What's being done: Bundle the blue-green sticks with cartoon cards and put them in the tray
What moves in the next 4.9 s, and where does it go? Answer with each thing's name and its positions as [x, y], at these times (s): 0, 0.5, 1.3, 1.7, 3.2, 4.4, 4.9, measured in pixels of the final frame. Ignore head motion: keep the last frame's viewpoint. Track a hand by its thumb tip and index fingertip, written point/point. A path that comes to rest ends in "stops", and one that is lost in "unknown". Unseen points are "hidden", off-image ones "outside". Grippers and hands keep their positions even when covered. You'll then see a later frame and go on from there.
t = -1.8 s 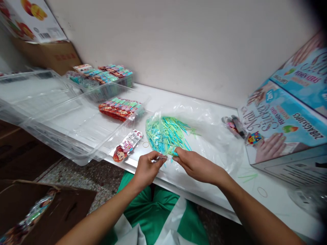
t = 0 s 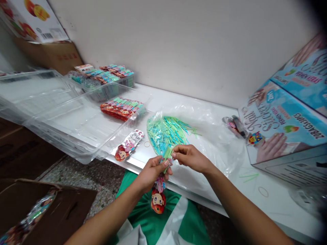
red-haired cartoon card packet: [159, 189] [162, 189] [164, 192] [164, 192] [164, 166] [112, 101] hidden
small bunch of blue-green sticks: [167, 157] [170, 161] [171, 162] [172, 162] [164, 156] hidden hidden
left hand: [170, 161]/[172, 164] [173, 161]/[174, 165] [175, 163]/[177, 169] [175, 163]/[178, 168] [169, 160]/[168, 151] [122, 88]/[117, 84] [117, 115]/[118, 115]
right hand: [173, 155]/[173, 159] [176, 155]/[175, 158] [175, 153]/[173, 154] [176, 154]/[175, 156] [175, 155]/[175, 137] [194, 137]/[192, 133] [191, 147]/[188, 145]

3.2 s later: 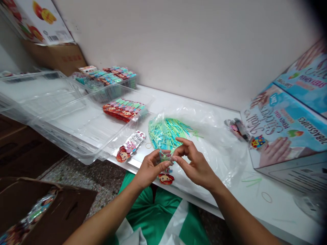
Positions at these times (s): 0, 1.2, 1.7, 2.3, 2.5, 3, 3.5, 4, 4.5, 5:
red-haired cartoon card packet: [166, 169] [114, 103] hidden hidden hidden hidden hidden hidden hidden hidden
red-haired cartoon card packet: [131, 146] [131, 146] [131, 146] [131, 146] [131, 146] [138, 138] [135, 141] [146, 164] [160, 182] [171, 194]
small bunch of blue-green sticks: hidden hidden hidden hidden hidden hidden hidden [188, 129] [198, 130] [198, 136]
left hand: [171, 163]/[170, 153] [124, 90]/[120, 86] [120, 116]/[120, 116] unknown
right hand: [177, 157]/[177, 140] [197, 139]/[194, 135] [193, 150]/[190, 147] [192, 149]/[188, 148] [193, 151]/[189, 151] [200, 140]/[199, 138] [187, 128]/[190, 132] [186, 132]/[188, 134] [196, 131]/[194, 133] [197, 136]/[196, 138]

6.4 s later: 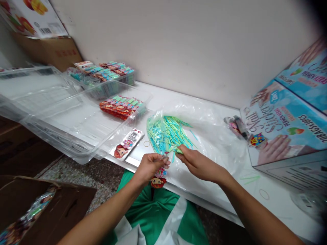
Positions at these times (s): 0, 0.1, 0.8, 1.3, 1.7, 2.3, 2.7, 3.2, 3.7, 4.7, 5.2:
red-haired cartoon card packet: [160, 173] [160, 174] [159, 177] [159, 173] [162, 164] [163, 174] [164, 183] [161, 183] [163, 184] [164, 184] [165, 187]
small bunch of blue-green sticks: [178, 150] [178, 151] [195, 152] [186, 150] [171, 159] [169, 162] [168, 165] [167, 158] [169, 161] [171, 163] [171, 165]
left hand: [170, 160]/[169, 162] [170, 160]/[170, 161] [167, 161]/[168, 162] [171, 165]/[168, 164] [166, 165]/[166, 167] [169, 172]/[170, 173] [173, 168]/[171, 174] [169, 164]/[171, 168] [171, 166]/[172, 170] [171, 166]/[173, 171] [172, 167]/[175, 172]
right hand: [178, 156]/[181, 159] [177, 156]/[180, 160] [194, 156]/[196, 156] [188, 157]/[189, 158] [179, 164]/[180, 167] [179, 170]/[164, 157] [166, 152]/[165, 154] [172, 158]/[172, 161] [173, 156]/[172, 158] [174, 159]/[172, 160] [173, 159]/[173, 162]

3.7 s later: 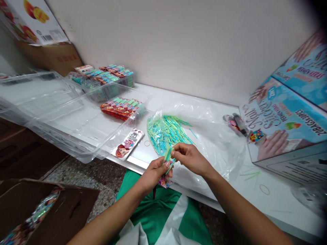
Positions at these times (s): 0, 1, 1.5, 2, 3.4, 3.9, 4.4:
red-haired cartoon card packet: [163, 180] [164, 180] [165, 182] [164, 181] [160, 153] [115, 100] hidden
small bunch of blue-green sticks: [169, 159] [171, 160] [171, 161] [170, 160] [161, 150] [121, 92] hidden
left hand: [171, 163]/[172, 167] [171, 163]/[173, 168] [171, 164]/[175, 169] [171, 163]/[174, 168] [156, 154]/[157, 154] [118, 95]/[114, 86] unknown
right hand: [172, 153]/[171, 155] [174, 156]/[172, 157] [173, 156]/[172, 159] [174, 156]/[171, 154] [180, 140]/[183, 121] [195, 136]/[196, 125] [191, 142]/[187, 139]

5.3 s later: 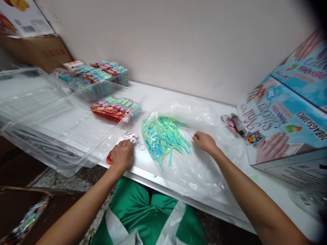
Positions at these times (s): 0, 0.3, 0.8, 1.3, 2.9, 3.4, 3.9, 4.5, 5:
red-haired cartoon card packet: [128, 142] [128, 141] [127, 140] [123, 142] [138, 143] [134, 154] [147, 168] [158, 171] [155, 177]
small bunch of blue-green sticks: hidden hidden hidden [182, 133] [196, 144] [195, 147] [192, 147] [181, 149] [175, 153]
left hand: [131, 147]/[132, 144] [129, 144]/[129, 143] [129, 144]/[127, 146] [124, 141]/[124, 138] [138, 141]/[138, 136] [127, 141]/[134, 140] [145, 153]/[149, 154] [162, 157]/[165, 160] [166, 163]/[167, 164]
right hand: [194, 138]/[194, 139] [188, 138]/[187, 140] [167, 126]/[171, 124] [181, 131]/[183, 134] [194, 144]/[191, 142] [193, 146]/[191, 147] [192, 147]/[187, 148] [179, 152]/[177, 157] [173, 156]/[173, 161]

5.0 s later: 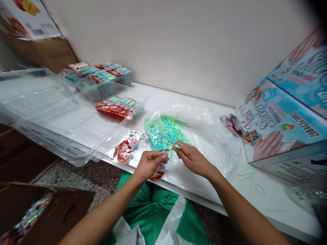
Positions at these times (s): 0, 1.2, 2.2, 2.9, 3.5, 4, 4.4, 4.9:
red-haired cartoon card packet: [159, 167] hidden [161, 178] [163, 177] [163, 179] [163, 182] [161, 181] [159, 180]
small bunch of blue-green sticks: [177, 146] hidden [165, 162] [168, 160] [168, 162] [170, 163] [170, 162] [164, 166]
left hand: [168, 156]/[169, 157] [167, 166]/[167, 167] [168, 159]/[168, 164] [171, 160]/[171, 164] [172, 161]/[172, 166] [172, 163]/[173, 170] [171, 161]/[172, 170] [168, 159]/[167, 163]
right hand: [176, 149]/[175, 154] [172, 167]/[161, 153] [172, 156]/[172, 159] [173, 153]/[170, 153] [173, 154]/[172, 156] [173, 150]/[173, 154] [177, 152]/[176, 154] [191, 149]/[190, 149]

